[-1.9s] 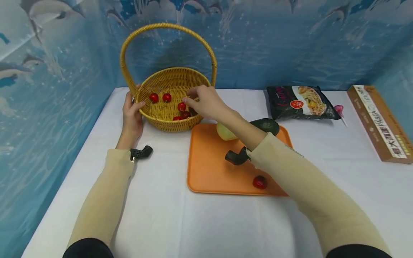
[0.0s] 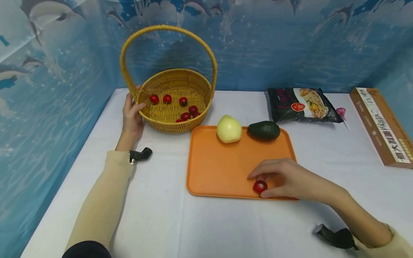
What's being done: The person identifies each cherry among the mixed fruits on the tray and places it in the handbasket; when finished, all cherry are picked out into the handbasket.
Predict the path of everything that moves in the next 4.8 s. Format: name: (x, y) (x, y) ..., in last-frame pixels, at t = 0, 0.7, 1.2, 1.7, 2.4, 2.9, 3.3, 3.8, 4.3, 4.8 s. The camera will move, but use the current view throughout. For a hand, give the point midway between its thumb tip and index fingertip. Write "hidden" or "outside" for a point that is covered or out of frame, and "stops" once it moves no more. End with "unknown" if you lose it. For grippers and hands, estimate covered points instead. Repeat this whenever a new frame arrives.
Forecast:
red cherry: (260, 187) (259, 183) (256, 179) (241, 152) (211, 111) (199, 100) (184, 109) stops
right hand: (260, 187) (260, 186) (259, 182) (246, 155) (214, 112) (203, 99) (205, 99) (244, 108) (294, 124) (322, 137)

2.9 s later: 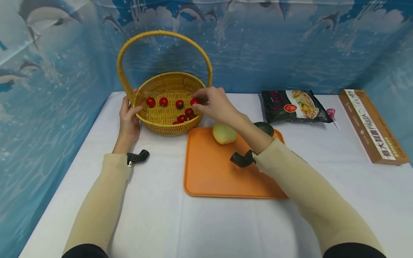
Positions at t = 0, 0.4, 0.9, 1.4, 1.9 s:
red cherry: (195, 102) (180, 111) stops
right hand: (199, 101) (201, 101) (239, 110) (287, 125) (313, 137)

